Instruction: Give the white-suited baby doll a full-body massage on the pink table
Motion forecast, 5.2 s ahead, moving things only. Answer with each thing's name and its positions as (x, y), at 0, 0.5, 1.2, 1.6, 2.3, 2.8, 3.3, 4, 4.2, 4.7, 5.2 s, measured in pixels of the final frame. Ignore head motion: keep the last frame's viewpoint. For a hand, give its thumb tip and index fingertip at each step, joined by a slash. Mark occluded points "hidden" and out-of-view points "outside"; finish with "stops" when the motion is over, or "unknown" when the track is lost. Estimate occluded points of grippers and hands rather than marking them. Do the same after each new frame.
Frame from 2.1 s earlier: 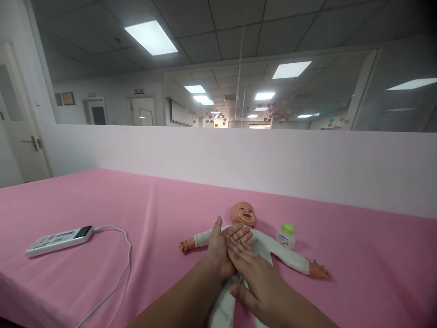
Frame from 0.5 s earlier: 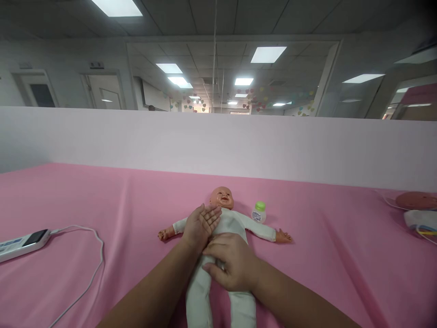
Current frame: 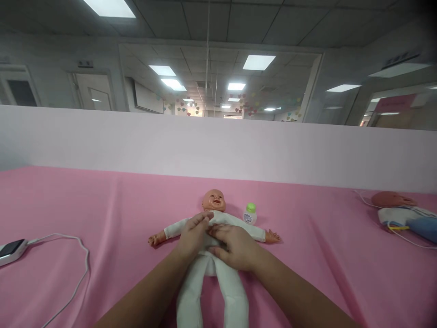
left hand: (209, 217)/(213, 215) (203, 227)/(211, 219) (221, 275)/(227, 248) (212, 228)/(211, 216) (202, 224)/(203, 216) (204, 226)/(204, 217) (224, 264)/(236, 245) (213, 227)/(210, 213) (208, 225)/(205, 213) (209, 226)/(207, 214) (206, 229)/(206, 217)
right hand: (210, 250)/(204, 235) (206, 259)/(199, 242) (222, 235)/(223, 216) (224, 243)/(223, 217) (204, 274)/(192, 258) (218, 230)/(221, 215) (226, 230)/(225, 216) (226, 233)/(226, 217) (226, 242)/(221, 225) (216, 236)/(214, 221) (228, 223)/(227, 221)

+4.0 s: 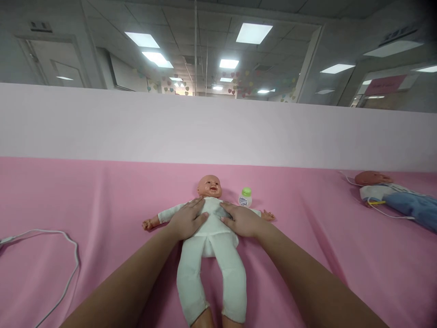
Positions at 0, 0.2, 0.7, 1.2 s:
right hand: (222, 219)/(221, 203) (223, 228)/(217, 211) (213, 222)/(210, 207) (224, 209)/(223, 207)

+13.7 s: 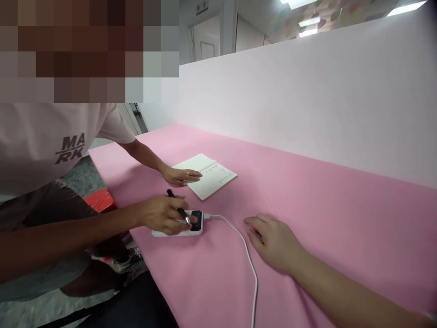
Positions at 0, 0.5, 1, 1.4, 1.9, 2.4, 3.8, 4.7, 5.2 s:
black pen: (179, 208) (179, 208) (238, 221) (340, 208) (328, 206) (315, 212) (304, 205) (318, 205) (272, 215)
open lined notebook: (204, 175) (204, 175) (204, 175) (265, 198) (278, 216) (272, 210) stops
right hand: (252, 228)/(245, 225) (235, 243)/(230, 240) (244, 218)/(246, 224) (334, 197)/(334, 206) (304, 196)/(305, 200) (287, 213)/(289, 212) (285, 213)/(288, 215) (301, 216)/(311, 219) (302, 250)/(309, 249)

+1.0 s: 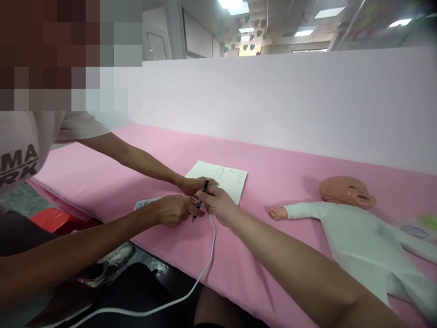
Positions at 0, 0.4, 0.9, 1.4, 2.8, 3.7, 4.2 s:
black pen: (201, 199) (257, 175) (254, 176) (248, 181) (240, 178) (245, 175) (219, 187)
open lined notebook: (215, 184) (218, 180) (227, 190) (223, 186) stops
right hand: (198, 191)/(202, 196) (251, 169)/(253, 174) (239, 172)/(242, 175) (234, 187)/(235, 185) (233, 187)/(235, 188) (240, 186)/(246, 186) (239, 204)/(244, 203)

